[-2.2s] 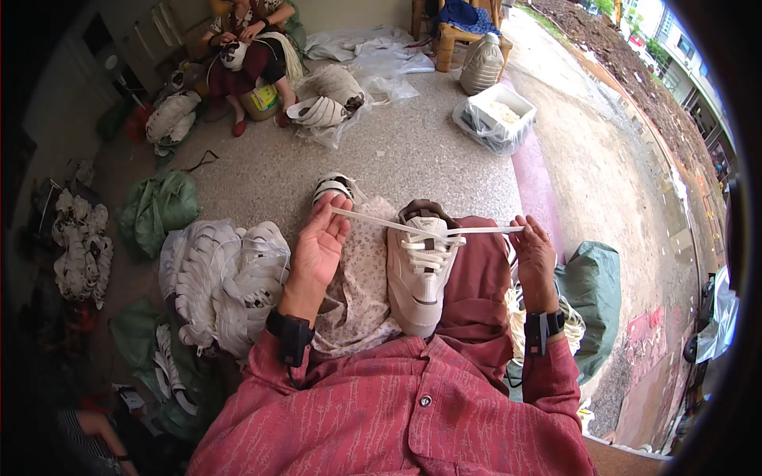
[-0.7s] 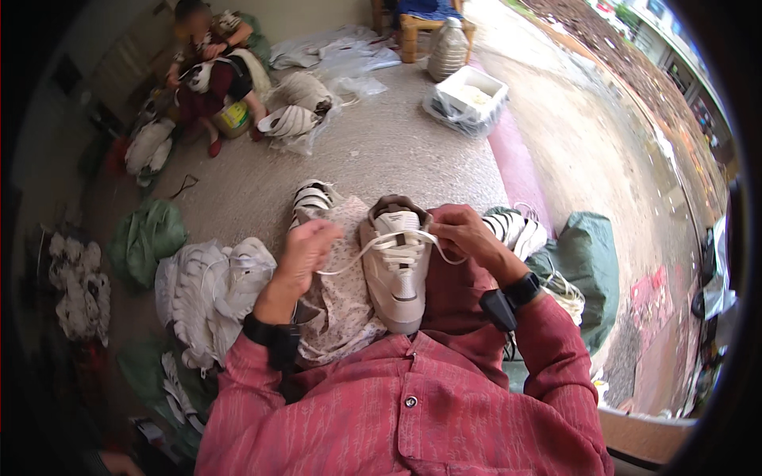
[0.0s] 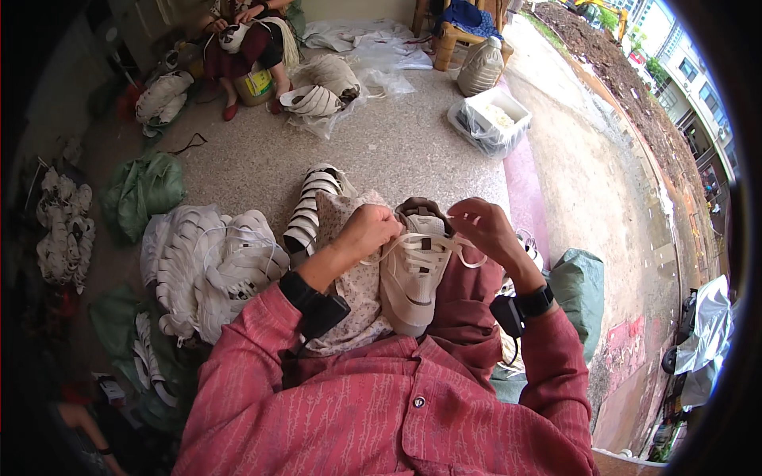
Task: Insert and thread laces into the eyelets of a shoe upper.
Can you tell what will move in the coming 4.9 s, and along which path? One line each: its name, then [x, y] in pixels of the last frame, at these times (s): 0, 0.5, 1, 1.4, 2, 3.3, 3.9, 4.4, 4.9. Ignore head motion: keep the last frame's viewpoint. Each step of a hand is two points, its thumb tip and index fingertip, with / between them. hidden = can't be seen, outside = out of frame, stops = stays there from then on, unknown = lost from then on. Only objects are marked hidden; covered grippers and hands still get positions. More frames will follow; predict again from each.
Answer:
left hand: [399, 225]/[394, 234] [403, 225]/[395, 229] [408, 234]/[396, 233] [420, 234]/[408, 230] [407, 202]/[404, 199] [431, 233]/[435, 229] [434, 208]/[429, 208] [393, 251]/[394, 232] [393, 247]/[394, 234]
right hand: [453, 222]/[451, 218] [413, 232]/[412, 229] [486, 208]/[490, 208] [466, 237]/[463, 241] [477, 224]/[461, 234] [451, 238]/[460, 232] [458, 244]/[454, 231] [456, 247]/[450, 234] [450, 259]/[453, 248]

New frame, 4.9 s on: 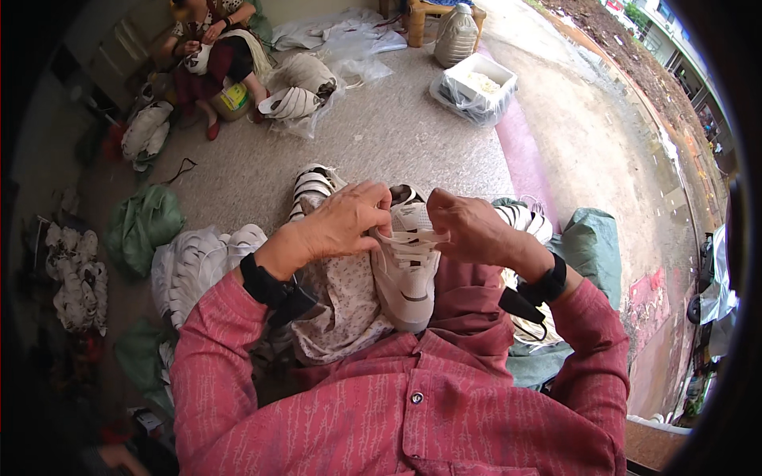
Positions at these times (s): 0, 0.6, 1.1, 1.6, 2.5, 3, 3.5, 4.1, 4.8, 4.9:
flat white shoelace: [408, 243] [415, 236] [428, 235] [429, 238] [427, 238] [426, 241] [421, 241] [421, 239] [416, 241] [414, 241]
left hand: [380, 243]/[378, 230] [381, 245]/[383, 224] [387, 247]/[386, 238] [388, 253]/[382, 242] [392, 249]/[391, 245] [385, 253]/[384, 248] [384, 257]/[382, 245] [383, 270]/[375, 257] [379, 250]/[375, 248] [378, 256]/[374, 254]
right hand: [442, 246]/[444, 234] [444, 236]/[440, 219] [459, 215]/[444, 205] [454, 237]/[454, 230] [452, 239]/[462, 235] [442, 224]/[436, 219] [454, 244]/[453, 231] [452, 237]/[451, 225] [452, 245]/[456, 228] [455, 248]/[458, 228]

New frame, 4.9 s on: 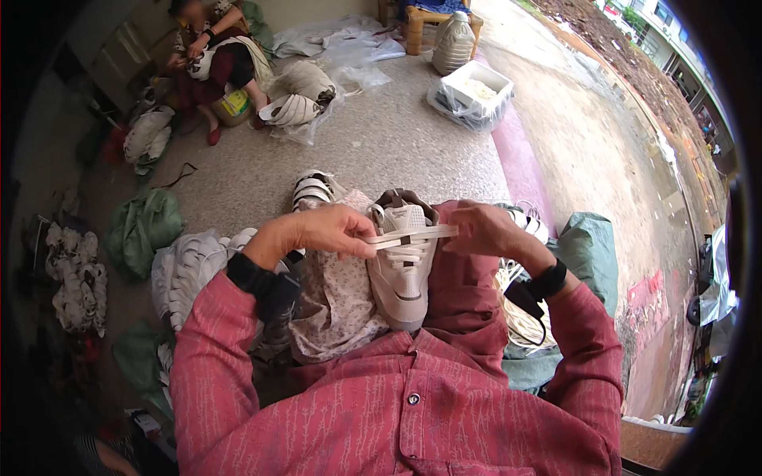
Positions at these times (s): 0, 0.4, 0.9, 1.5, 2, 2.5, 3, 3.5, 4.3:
flat white shoelace: [405, 237] [398, 268] [393, 264] [393, 264] [393, 264] hidden hidden hidden hidden
white sneaker upper: hidden hidden hidden [489, 263] [529, 268] [393, 243] [400, 260] stops
white sneaker upper: hidden hidden hidden [403, 260] [202, 136] hidden hidden hidden hidden
left hand: [373, 256]/[369, 255] [381, 290]/[380, 281] [363, 205]/[367, 194] [412, 221]/[407, 208] [185, 165]/[203, 145] [372, 171]/[383, 175] [391, 184]/[390, 182] [388, 210]/[392, 197] [382, 207]/[384, 199]
right hand: [449, 249]/[452, 230] [428, 289]/[439, 274] [415, 196]/[415, 189] [505, 223]/[485, 206] [552, 213]/[528, 184] [412, 219]/[403, 202] [400, 180]/[395, 174] [393, 199]/[396, 196] [501, 293]/[506, 291]

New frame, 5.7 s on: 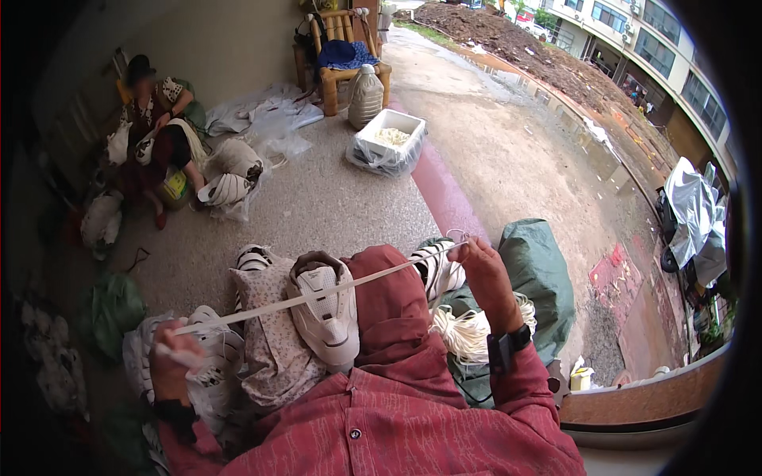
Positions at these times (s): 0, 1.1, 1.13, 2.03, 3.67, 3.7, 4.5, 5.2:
flat white shoelace: [316, 295] [332, 357] [332, 357] [333, 356] [326, 339] [325, 339] [328, 313] [339, 310]
left hand: [161, 327]/[177, 349] [162, 309]/[169, 306] [178, 297]/[186, 294] [327, 320]/[327, 312] [234, 323]/[230, 322] [206, 324]/[202, 322] [181, 320]/[186, 306] [100, 384]/[97, 379]
right hand: [474, 242]/[463, 254] [555, 245]/[552, 236] [534, 239]/[532, 228] [350, 317]/[351, 313] [368, 310]/[370, 301] [374, 307]/[375, 298] [581, 260]/[579, 248] [550, 282]/[546, 275]

